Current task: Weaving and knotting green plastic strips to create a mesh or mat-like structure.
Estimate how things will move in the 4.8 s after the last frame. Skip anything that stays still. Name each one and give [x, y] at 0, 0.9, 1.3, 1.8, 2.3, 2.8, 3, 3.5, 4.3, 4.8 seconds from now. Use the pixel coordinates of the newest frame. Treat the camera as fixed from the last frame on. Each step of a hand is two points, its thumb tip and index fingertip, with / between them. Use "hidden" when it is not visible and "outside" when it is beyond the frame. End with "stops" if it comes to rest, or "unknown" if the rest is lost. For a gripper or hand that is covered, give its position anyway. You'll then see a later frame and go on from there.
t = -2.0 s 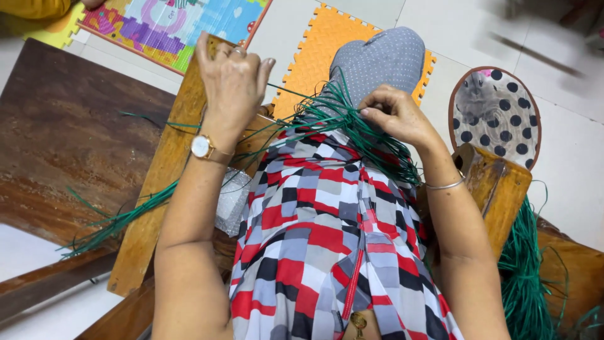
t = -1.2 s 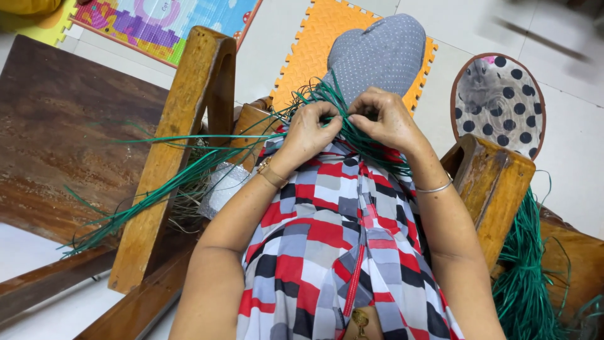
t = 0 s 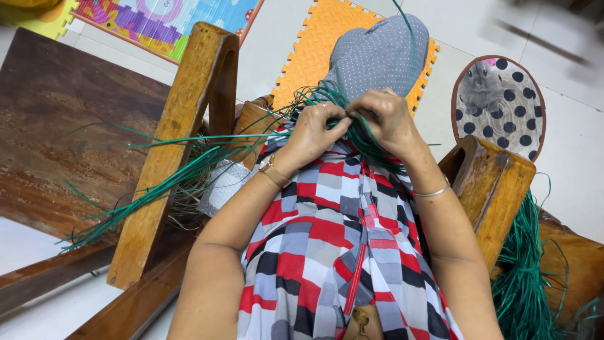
green plastic strip weaving: [347, 123] [357, 117] [351, 113] [346, 108] [354, 111] [356, 119] [355, 118] [343, 121] [338, 117] [340, 122]
left hand: [347, 120]/[348, 118] [339, 95]/[337, 102] [340, 103]/[338, 106] [346, 109]/[339, 109] [358, 112]/[350, 114] [353, 103]/[352, 100] [344, 94]/[345, 96] [349, 58]/[341, 71] [329, 92]/[323, 80] [332, 114]/[325, 114]
right hand: [352, 115]/[348, 114] outside/[574, 35] [360, 129]/[365, 109] [342, 134]/[346, 127] [350, 137]/[362, 139] [361, 110]/[359, 104] [362, 107]/[356, 102] [350, 118]/[349, 114] [350, 112]/[352, 112] [346, 122]/[345, 118]

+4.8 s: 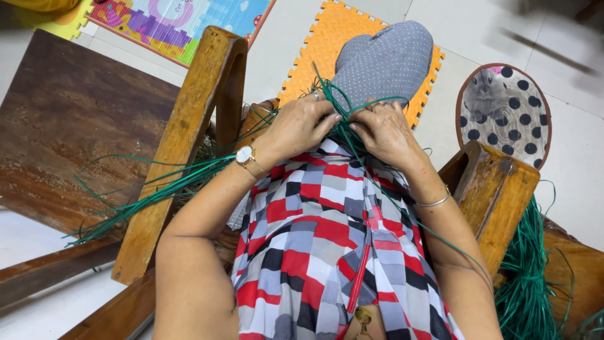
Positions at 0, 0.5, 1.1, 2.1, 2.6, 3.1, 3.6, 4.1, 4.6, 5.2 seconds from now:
left hand: [337, 118]/[330, 118] [334, 118]/[334, 118] [336, 119]/[338, 119] [343, 122]/[343, 120] [344, 123]/[345, 119] [345, 120]/[346, 116] [347, 117]/[348, 113] [346, 117]/[348, 113] [347, 123]/[350, 118] [345, 122]/[344, 117]
right hand: [351, 127]/[350, 122] [346, 130]/[344, 122] [348, 126]/[346, 123] [355, 121]/[348, 112] [352, 120]/[350, 117] [350, 121]/[347, 117] [349, 133]/[348, 134] [367, 129]/[370, 134] [358, 127]/[360, 130] [358, 109]/[356, 107]

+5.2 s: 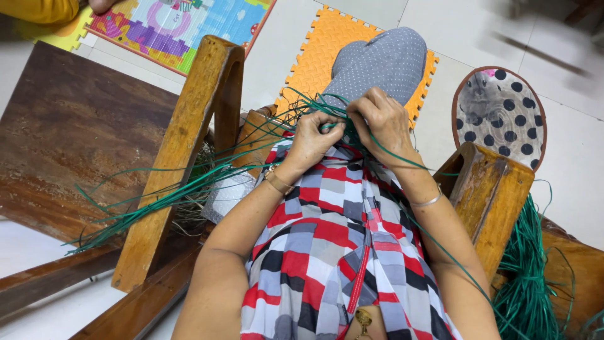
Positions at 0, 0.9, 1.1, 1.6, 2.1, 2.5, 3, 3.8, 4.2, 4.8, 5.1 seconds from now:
right hand: [353, 113]/[351, 111] [353, 121]/[350, 119] [353, 120]/[351, 120] [337, 115]/[337, 109] [344, 138]/[348, 137] [343, 141]/[344, 141] [350, 133]/[355, 124] [353, 133]/[355, 131] [354, 131]/[357, 133] [355, 111]/[358, 109] [349, 110]/[353, 108]

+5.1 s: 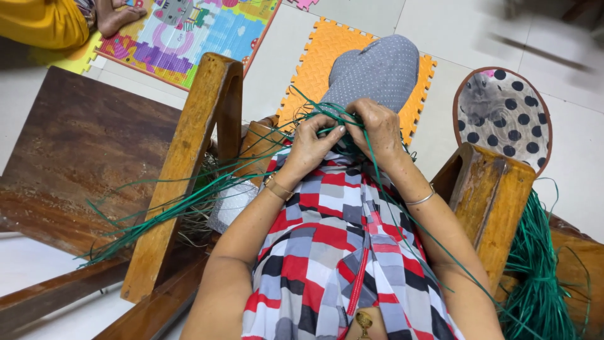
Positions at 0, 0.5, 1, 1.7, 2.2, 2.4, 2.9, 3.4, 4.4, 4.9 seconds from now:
right hand: [343, 117]/[347, 114] [351, 130]/[354, 129] [341, 116]/[341, 115] [344, 144]/[345, 142] [357, 128]/[364, 128] [346, 137]/[353, 129] [355, 133]/[358, 138] [355, 115]/[353, 115] [348, 149]/[347, 145] [350, 139]/[358, 136]

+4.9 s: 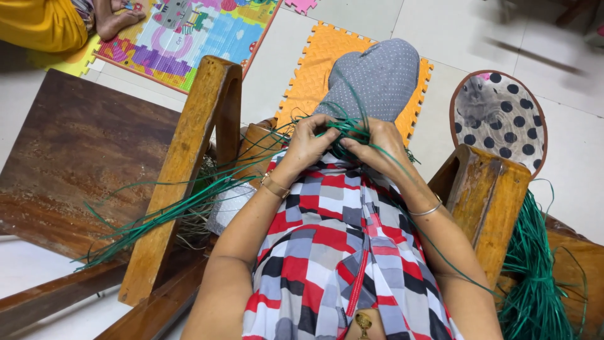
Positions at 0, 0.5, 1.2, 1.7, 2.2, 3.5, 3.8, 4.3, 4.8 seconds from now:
green plastic strip weaving: [347, 132] [344, 129] [348, 131] [357, 143] [360, 144] [339, 135] [339, 135] [348, 135] [346, 136]
left hand: [338, 127]/[339, 123] [344, 129]/[346, 122] [340, 124]/[338, 125] [343, 131]/[341, 135] [344, 127]/[340, 130] unknown
right hand: [348, 141]/[356, 138] [357, 128]/[359, 126] [345, 144]/[349, 139] [486, 68]/[474, 39] unknown

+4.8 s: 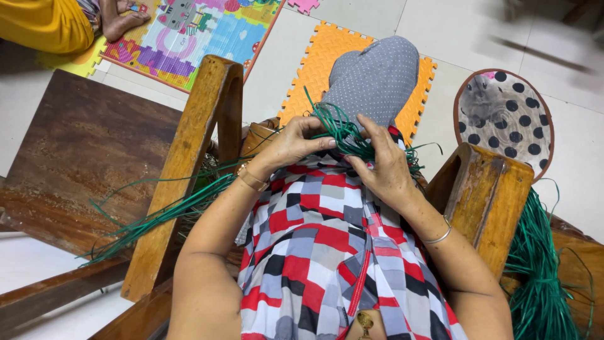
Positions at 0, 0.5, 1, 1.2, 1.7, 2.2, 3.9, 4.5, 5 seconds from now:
green plastic strip weaving: [347, 136] [342, 130] [341, 124] [344, 121] [322, 123] [348, 131] [348, 131] [348, 131] [339, 134]
single green plastic strip: hidden hidden hidden hidden hidden [245, 158] [426, 17] [349, 108] [280, 112]
left hand: [346, 144]/[343, 137] [324, 112]/[321, 97] [270, 113]/[262, 81] [246, 109]/[225, 98] [245, 193]/[241, 186] [234, 170]/[236, 172] [221, 159]/[222, 147] [335, 94]/[321, 107] [251, 96]/[247, 92]
right hand: [349, 156]/[358, 113] [354, 153]/[353, 124] [348, 167]/[350, 125] [351, 166]/[360, 116] [327, 145]/[321, 133] [265, 162]/[257, 158] [502, 19]/[508, 11] [364, 113]/[361, 111] [352, 127]/[349, 124]

